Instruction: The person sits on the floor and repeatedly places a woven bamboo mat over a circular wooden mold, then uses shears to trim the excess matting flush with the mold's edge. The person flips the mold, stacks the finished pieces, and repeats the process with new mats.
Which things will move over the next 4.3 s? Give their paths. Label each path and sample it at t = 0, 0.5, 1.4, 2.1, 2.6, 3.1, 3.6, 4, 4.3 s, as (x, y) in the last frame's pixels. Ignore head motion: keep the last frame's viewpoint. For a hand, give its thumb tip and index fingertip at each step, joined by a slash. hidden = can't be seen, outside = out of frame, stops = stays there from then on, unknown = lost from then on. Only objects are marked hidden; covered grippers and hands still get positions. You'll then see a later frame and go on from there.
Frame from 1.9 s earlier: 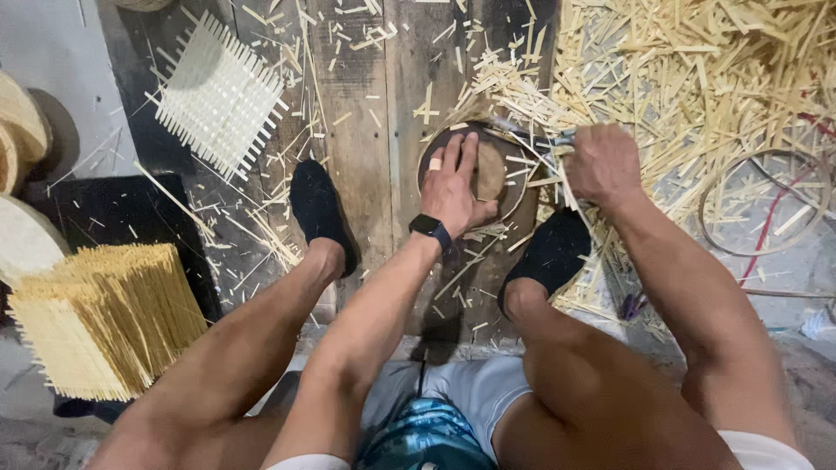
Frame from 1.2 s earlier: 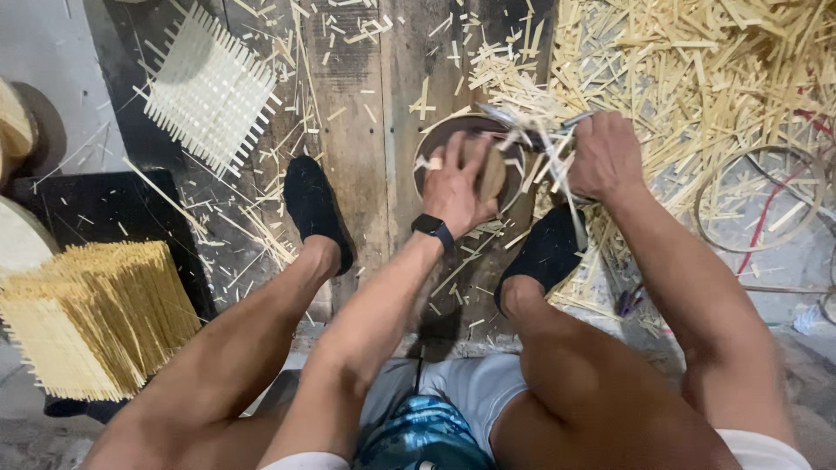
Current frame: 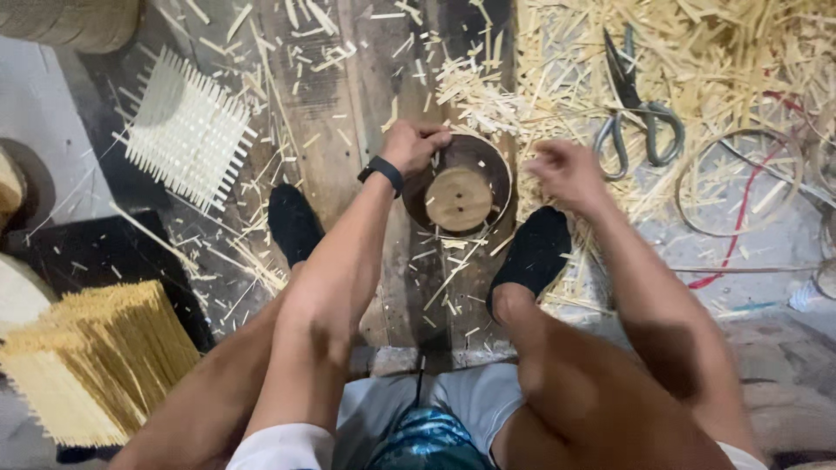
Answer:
round dark wooden mold: (458, 187) (467, 187) (470, 166) (486, 164) (511, 183) (482, 190) (440, 152) (447, 148) (447, 148)
round woven bamboo tray: (458, 184) (467, 185) (469, 165) (471, 150) (437, 177) hidden hidden hidden hidden
pale woven bamboo mat: (186, 129) (186, 129) (186, 129) (186, 129) (186, 129) (186, 129) (186, 129) (182, 105) (178, 114)
left hand: (449, 134)/(446, 128) (428, 128)/(424, 129) (436, 199)/(437, 210) (457, 172)/(450, 151) (390, 183)/(383, 185) (437, 154)/(432, 156) (312, 139)/(295, 122) (247, 144)/(240, 138) (254, 146)/(258, 142)
right hand: (528, 169)/(539, 155) (511, 177)/(517, 175) (504, 191)/(507, 199) (474, 195)/(514, 157) (524, 191)/(528, 156) (503, 199)/(481, 168) (475, 177)/(475, 184) (492, 195)/(489, 196) (488, 199)/(485, 201)

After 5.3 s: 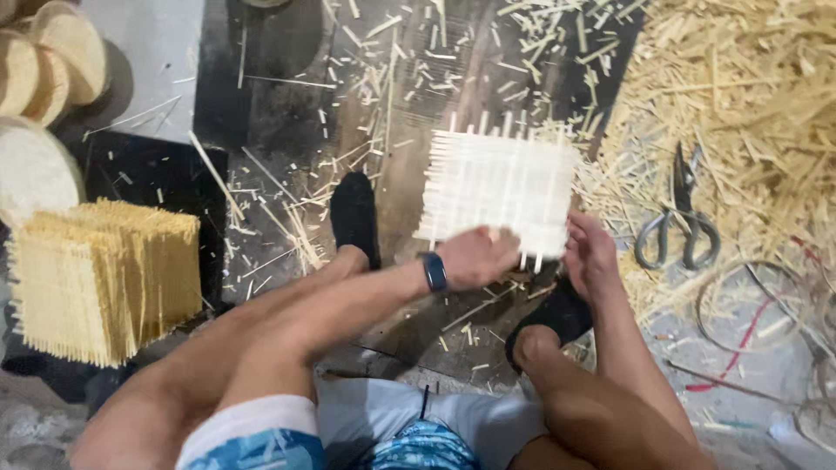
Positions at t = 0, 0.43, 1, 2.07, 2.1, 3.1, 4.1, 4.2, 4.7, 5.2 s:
pale woven bamboo mat: (499, 192) (503, 201) (504, 203) (522, 211) stops
thin bamboo hoop: (751, 309) (751, 309) (751, 309) (812, 317) (816, 318) (680, 356) (592, 287) (592, 294) (576, 281) (575, 250)
left hand: (501, 259)/(513, 246) (453, 198)/(432, 180) (458, 223)/(425, 216) (510, 283)/(510, 289) (520, 290)/(520, 297) (560, 207)/(568, 243) (539, 181)/(519, 154) (518, 161)/(537, 186) (489, 156)/(495, 197) (483, 160)/(474, 205)
right hand: (580, 222)/(563, 217) (546, 223)/(553, 219) (544, 223)/(550, 221) (729, 307)/(738, 309) (735, 310)/(740, 311) outside/(788, 303) (764, 231)/(701, 258) (746, 230)/(687, 257) (707, 219)/(664, 245) (700, 206)/(665, 242)

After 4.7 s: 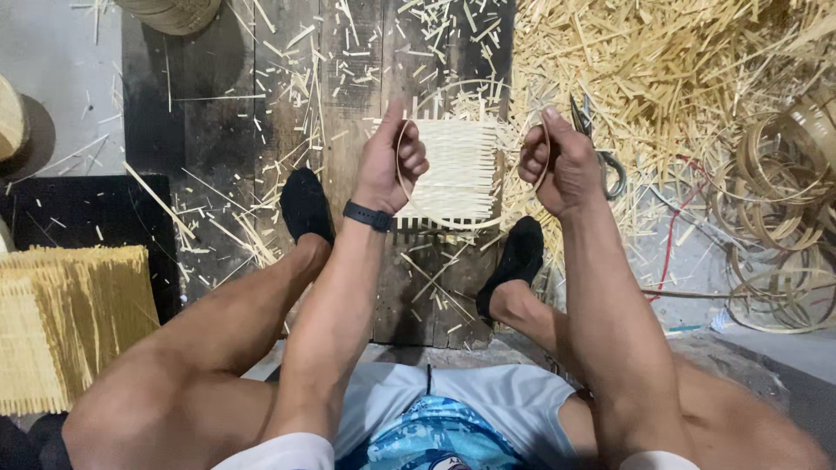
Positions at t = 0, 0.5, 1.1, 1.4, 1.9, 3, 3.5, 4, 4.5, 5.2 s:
pale woven bamboo mat: (444, 170) (444, 170) (444, 170) (444, 170) (444, 170) (444, 170) (446, 162) (440, 157) (434, 165) (429, 159)
thin bamboo hoop: (473, 154) (470, 141) (436, 155) (437, 156) (437, 162) (438, 164) (443, 158) (440, 147) (434, 157) (429, 150)
left hand: (392, 101)/(406, 137) (390, 113)/(393, 155) (389, 148)/(387, 149) (391, 166)/(387, 161) (392, 166)/(387, 165) (415, 139)/(411, 133) (435, 128)/(433, 126) (437, 128)/(434, 131) (431, 134)/(428, 137) (394, 156)/(393, 156)
right hand: (554, 106)/(536, 138) (552, 109)/(540, 143) (486, 159)/(490, 152) (480, 165)/(488, 158) (480, 162)/(486, 155) (455, 188)/(462, 213) (434, 222)/(438, 244) (453, 124)/(451, 122) (459, 125)/(457, 148) (403, 121)/(420, 126)

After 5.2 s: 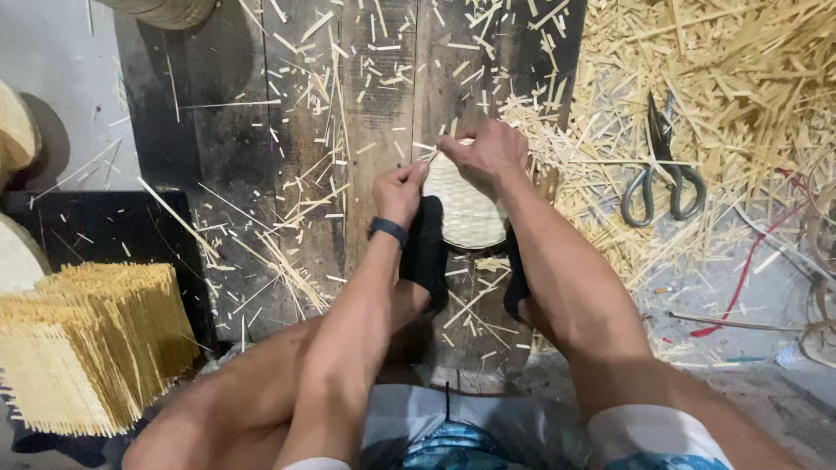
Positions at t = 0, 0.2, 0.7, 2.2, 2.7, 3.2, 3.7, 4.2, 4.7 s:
large metal shears: (661, 161) (661, 161) (661, 161) (657, 173) (641, 187) (652, 239) (580, 219) (570, 219) (560, 195)
round dark wooden mold: hidden hidden (488, 246) (492, 221) (484, 209) (485, 211) (479, 212) (489, 206) (493, 208)
pale woven bamboo mat: (468, 196) (468, 197) (529, 224) hidden hidden hidden hidden hidden hidden
thin bamboo hoop: (468, 196) (468, 194) (520, 201) hidden hidden hidden hidden hidden hidden
left hand: (426, 167)/(425, 165) (426, 164)/(413, 153) (515, 190)/(513, 182) (508, 253)/(482, 194) (504, 235)/(482, 182) (505, 237)/(485, 183) (493, 249)/(495, 188) (512, 234)/(489, 175) (505, 245)/(505, 179)
right hand: (436, 143)/(458, 140) (480, 106)/(483, 101) (812, 247)/(823, 237) (629, 208)/(670, 192) (617, 233)/(645, 216) (603, 247)/(596, 254) (554, 241)/(558, 252) (568, 239)/(597, 225) (564, 217)/(593, 207)

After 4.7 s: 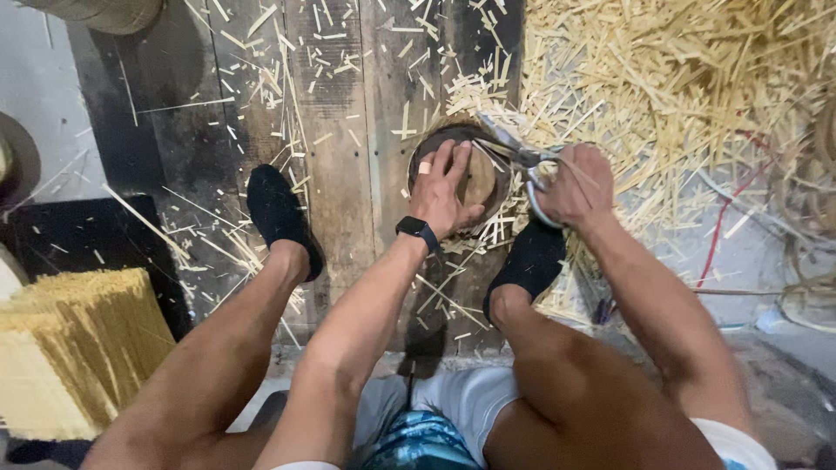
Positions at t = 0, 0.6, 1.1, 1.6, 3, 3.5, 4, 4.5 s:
large metal shears: (528, 158) (538, 156) (531, 157) (513, 157) (509, 155) (506, 156) (505, 157) (519, 163)
round dark wooden mold: (461, 175) (455, 174) (456, 182) (455, 192) (451, 186) (447, 187) stops
left hand: (476, 212)/(468, 144) (475, 216)/(454, 141) (465, 224)/(475, 158) (453, 210)/(488, 180) (465, 220)/(457, 154) (456, 226)/(459, 157) (448, 228)/(464, 164) (434, 230)/(475, 176)
right hand: (538, 181)/(567, 169) (557, 170)/(579, 156) (549, 171)/(575, 166) (533, 176)/(561, 160) (527, 170)/(555, 154) (530, 171)/(555, 163) (533, 169)/(552, 161) (526, 182)/(563, 171)

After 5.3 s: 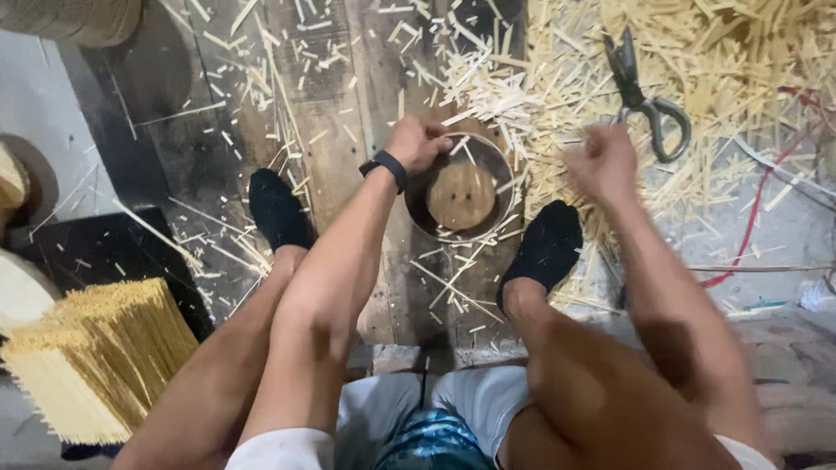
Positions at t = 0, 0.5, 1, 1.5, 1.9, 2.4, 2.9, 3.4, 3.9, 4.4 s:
round dark wooden mold: (460, 188) (470, 195) (472, 186) (470, 160) (469, 163) (483, 173) (516, 170) (478, 155) (493, 125) (422, 185)
pale woven bamboo mat: (460, 187) (470, 192) (471, 186) (470, 158) (469, 162) (475, 148) (428, 178) hidden hidden hidden
thin bamboo hoop: (460, 187) (470, 192) (471, 186) (470, 158) (469, 162) (475, 148) (428, 178) hidden hidden hidden
yellow woven bamboo mat: hidden hidden hidden hidden hidden hidden (13, 381) (13, 381) (13, 381) (48, 348)
left hand: (450, 140)/(446, 128) (469, 139)/(472, 135) (423, 186)/(418, 184) (438, 203)/(442, 206) (440, 208)/(438, 198) (444, 153)/(449, 145) (379, 196)/(383, 201) (324, 103)/(311, 57) (49, 365)/(31, 383) (120, 351)/(134, 335)
right hand: (571, 153)/(590, 134) (507, 169)/(516, 171) (519, 180)/(524, 182) (512, 188)/(515, 194) (515, 175)/(540, 160) (471, 194)/(508, 161) (537, 181)/(549, 138) (516, 150)/(488, 144) (557, 136)/(540, 144) (338, 145)/(360, 117)

